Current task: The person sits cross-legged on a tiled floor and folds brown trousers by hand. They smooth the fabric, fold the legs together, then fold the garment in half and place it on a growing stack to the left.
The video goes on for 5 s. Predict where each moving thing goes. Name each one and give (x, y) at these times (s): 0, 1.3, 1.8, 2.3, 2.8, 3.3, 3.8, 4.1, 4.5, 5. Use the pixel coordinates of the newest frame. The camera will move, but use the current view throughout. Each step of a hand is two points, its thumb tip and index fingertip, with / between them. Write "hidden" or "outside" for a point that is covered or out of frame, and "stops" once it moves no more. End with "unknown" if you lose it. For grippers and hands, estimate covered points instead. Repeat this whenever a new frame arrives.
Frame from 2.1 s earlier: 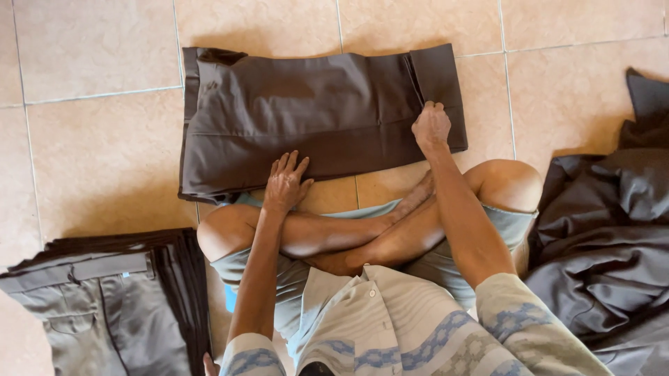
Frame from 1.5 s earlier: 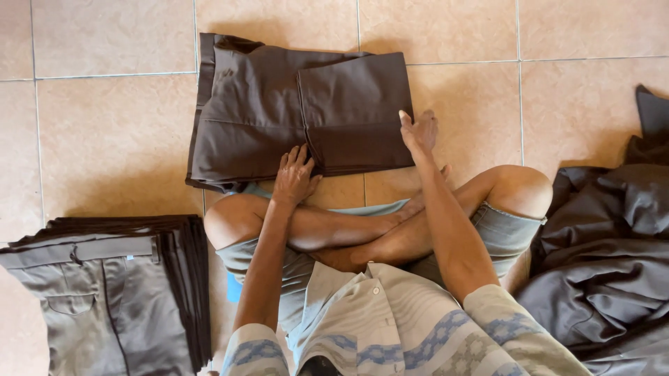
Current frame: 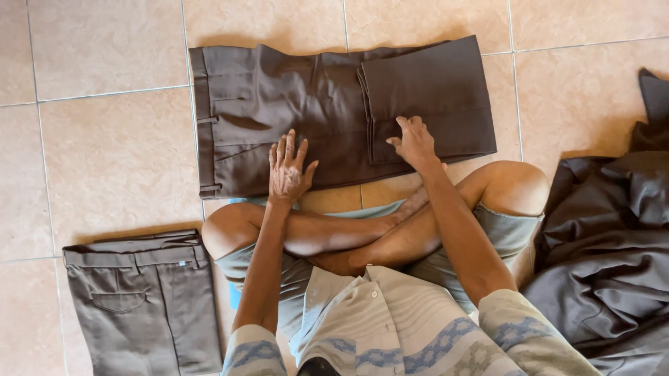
brown trousers: (340, 117) (323, 116) (301, 120) (315, 121) (314, 120) (263, 117) (287, 121) (313, 122) (313, 120) (303, 126)
left hand: (318, 160)/(306, 142) (350, 138)/(342, 136) (300, 137)/(293, 134) (321, 143)/(317, 145) (333, 160)/(335, 147) (335, 169)/(338, 162) (355, 163)/(364, 155) (324, 157)/(324, 162) (301, 140)/(290, 139) (254, 164)/(237, 163)
right hand: (390, 142)/(398, 120) (428, 114)/(439, 108) (417, 115)/(428, 117) (435, 107)/(451, 111) (436, 103)/(447, 103) (268, 94)/(278, 78) (360, 125)/(379, 120) (397, 129)/(405, 132) (391, 129)/(405, 132) (369, 145)/(380, 140)

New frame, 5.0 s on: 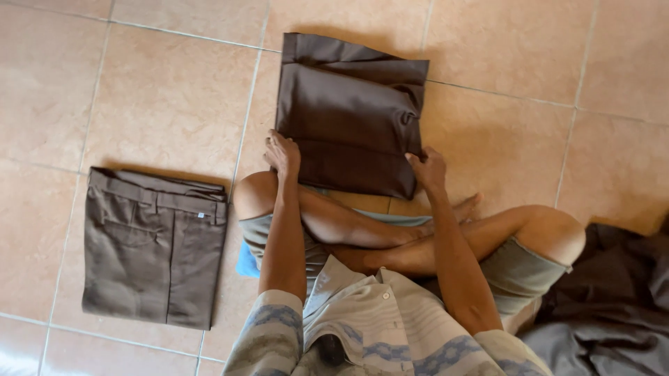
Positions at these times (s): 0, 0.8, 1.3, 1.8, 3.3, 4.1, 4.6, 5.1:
brown trousers: (350, 117) (349, 117) (352, 116) (352, 115) (375, 111) (350, 101) (370, 104) (369, 108)
left hand: (290, 140)/(275, 133) (412, 173)/(379, 143) (414, 175)/(377, 144) (414, 174)/(379, 142) (317, 152)/(307, 148) (420, 219)/(419, 187) (364, 188)/(358, 170) (310, 146)/(284, 136)
right hand: (408, 154)/(419, 152) (417, 99)/(422, 97) (444, 73)/(439, 73) (423, 75)/(431, 74) (412, 136)/(429, 119) (332, 92)/(335, 84) (420, 138)/(439, 124) (422, 147)/(437, 145)

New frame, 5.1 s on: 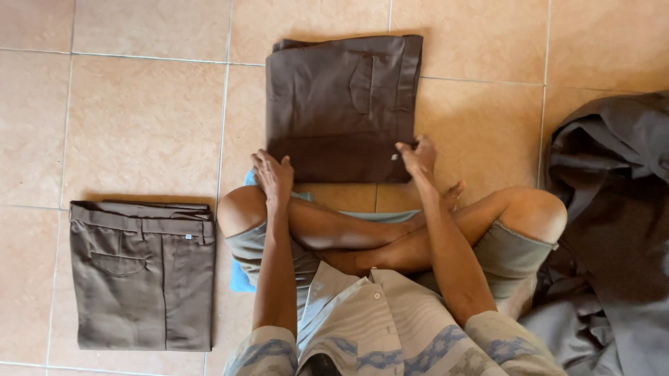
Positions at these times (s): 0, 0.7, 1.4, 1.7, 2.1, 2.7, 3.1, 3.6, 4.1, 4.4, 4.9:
brown trousers: (341, 112) (369, 102) (368, 104) (368, 104) (368, 103) (367, 106) (366, 106) (366, 106) (359, 104) stops
left hand: (286, 158)/(259, 151) (385, 181)/(372, 188) (299, 140)/(293, 135) (300, 148)/(294, 142) (288, 143)/(284, 139) (285, 139)/(280, 138) (284, 136)/(279, 133) (282, 142)/(274, 137) (270, 130)/(263, 127) (270, 130)/(263, 126) (266, 121)/(261, 120)
right hand: (399, 144)/(413, 140) (420, 133)/(431, 97) (374, 162)/(401, 139) (375, 161)/(403, 139) (376, 161)/(405, 139) (374, 163)/(403, 140) (374, 163)/(403, 139) (375, 162)/(403, 139) (381, 206)/(375, 198) (383, 212)/(376, 202) (380, 212)/(371, 206)

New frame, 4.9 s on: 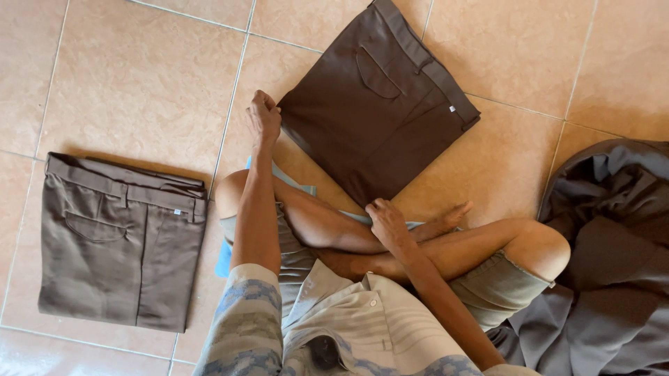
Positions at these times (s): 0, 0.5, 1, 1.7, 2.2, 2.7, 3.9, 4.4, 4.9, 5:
brown trousers: (376, 104) (378, 107) (356, 91) (363, 115) (364, 113) (376, 112) stops
left hand: (278, 108)/(273, 106) (339, 175)/(309, 165) (281, 136)/(271, 112) (328, 141)/(301, 113) (334, 148)/(300, 116) (342, 129)/(312, 97) (298, 171)/(287, 159) (338, 134)/(322, 108) stops
right hand: (378, 221)/(370, 214) (365, 206)/(368, 204) (384, 190)/(385, 189) (398, 176)/(411, 178) (413, 167)/(421, 166) (385, 159)/(409, 135) (389, 161)/(415, 138) (402, 154)/(415, 136) (426, 149)/(446, 135) (429, 147)/(460, 134)

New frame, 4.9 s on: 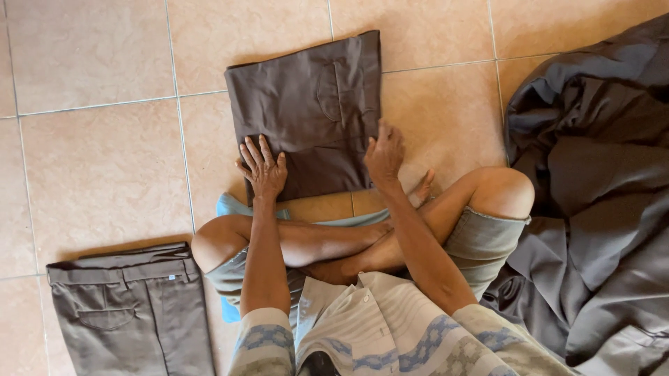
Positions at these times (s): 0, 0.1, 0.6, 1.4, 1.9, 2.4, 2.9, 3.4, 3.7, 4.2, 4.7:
brown trousers: (307, 118) (307, 118) (307, 118) (298, 134) (314, 131) (314, 127) stops
left hand: (283, 154)/(261, 137) (283, 155)/(260, 137) (270, 156)/(238, 143) (271, 170)/(261, 161) (286, 159)/(259, 140) (286, 159)/(261, 143) (267, 166)/(236, 164) (265, 165)/(251, 166) (273, 163)/(246, 153) (300, 164)/(287, 142) (281, 158)/(227, 152)
right hand: (371, 137)/(382, 118) (371, 135)/(392, 112) (380, 136)/(400, 121) (335, 162)/(341, 148) (346, 147)/(359, 118) (345, 149)/(360, 123) (371, 142)/(393, 130) (374, 141)/(397, 131) (366, 143)/(392, 116) (347, 148)/(360, 126) (360, 143)/(397, 121)

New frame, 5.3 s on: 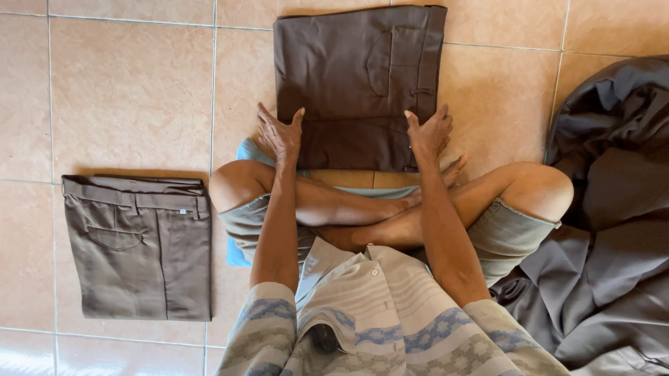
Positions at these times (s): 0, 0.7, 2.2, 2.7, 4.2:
brown trousers: (358, 91) (361, 91) (356, 89) (422, 71) (398, 85)
left hand: (303, 110)/(258, 103) (307, 113)/(273, 109) (293, 105)/(276, 88) (343, 75)/(326, 57) (354, 156)/(339, 134)
right hand: (406, 113)/(446, 104) (406, 109)/(440, 105) (414, 76)/(422, 64) (525, 63)/(534, 52) (452, 139)/(473, 110)

